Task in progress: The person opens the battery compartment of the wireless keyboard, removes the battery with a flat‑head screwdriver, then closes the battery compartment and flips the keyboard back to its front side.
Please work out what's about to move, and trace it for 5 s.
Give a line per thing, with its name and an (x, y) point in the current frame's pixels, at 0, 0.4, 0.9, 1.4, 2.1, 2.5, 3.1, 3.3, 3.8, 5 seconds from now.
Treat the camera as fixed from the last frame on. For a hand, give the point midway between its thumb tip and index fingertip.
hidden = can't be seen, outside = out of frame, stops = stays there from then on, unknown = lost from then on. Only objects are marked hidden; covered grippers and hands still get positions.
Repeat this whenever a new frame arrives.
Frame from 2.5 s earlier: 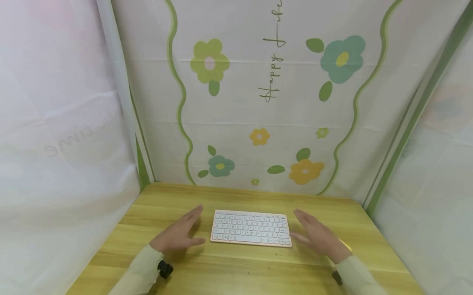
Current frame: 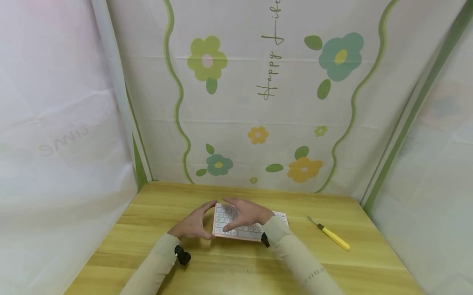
pink wireless keyboard: (248, 224) (249, 222) (251, 219) (259, 215) (273, 203) (268, 203) (263, 197) (263, 197) (256, 208) (247, 233)
small pink battery cover: hidden hidden hidden hidden hidden hidden hidden hidden (276, 182) (270, 218)
left hand: (215, 221) (221, 214) (225, 208) (228, 209) (237, 220) (253, 229) (257, 225) (252, 225) (224, 224) (216, 234)
right hand: (222, 216) (222, 213) (224, 212) (234, 203) (269, 175) (272, 170) (270, 166) (276, 167) (285, 196) (280, 235)

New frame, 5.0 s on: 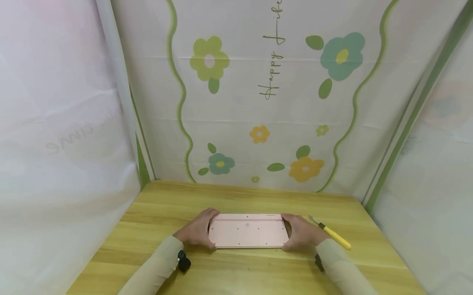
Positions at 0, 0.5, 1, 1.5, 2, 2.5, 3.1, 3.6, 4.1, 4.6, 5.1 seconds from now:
right hand: (282, 234) (282, 233) (279, 218) (272, 220) (271, 220) (272, 219) (273, 218) (274, 213) (273, 211) (276, 208) (307, 212)

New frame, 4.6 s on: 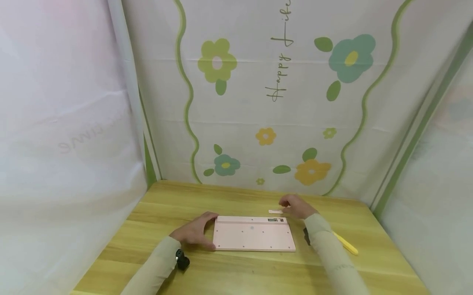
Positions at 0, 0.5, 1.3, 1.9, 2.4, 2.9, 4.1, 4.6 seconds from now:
yellow-handled flat-head screwdriver: (339, 238) (339, 238) (339, 238) (338, 237) (339, 230) (327, 222) (295, 215) (288, 212)
right hand: (282, 210) (313, 216) (339, 242) (336, 240) (336, 233) (324, 225) (296, 220) (291, 218)

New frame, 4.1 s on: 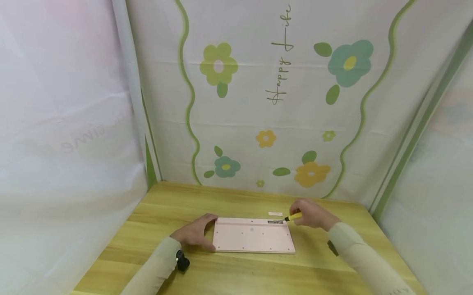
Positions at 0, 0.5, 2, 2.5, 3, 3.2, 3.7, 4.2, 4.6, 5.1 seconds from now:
yellow-handled flat-head screwdriver: (295, 216) (288, 214) (299, 219) (314, 218) (329, 226) (327, 231) (324, 235) (333, 242) stops
right hand: (296, 221) (291, 219) (301, 223) (313, 221) (325, 229) (325, 234) (324, 238) (321, 235) (296, 226) (279, 224)

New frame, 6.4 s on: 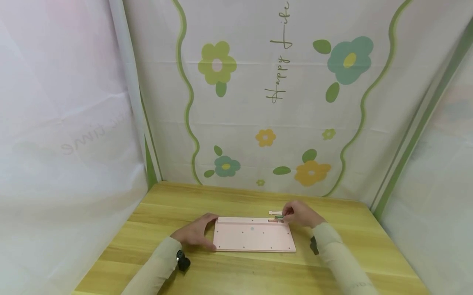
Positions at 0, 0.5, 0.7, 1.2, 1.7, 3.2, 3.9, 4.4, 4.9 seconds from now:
green battery: (279, 217) (294, 215) (293, 217) (292, 218) (292, 218) hidden hidden hidden hidden
right hand: (285, 221) (299, 219) (298, 220) (297, 223) (298, 220) (276, 215) (278, 217) (277, 221) (277, 221)

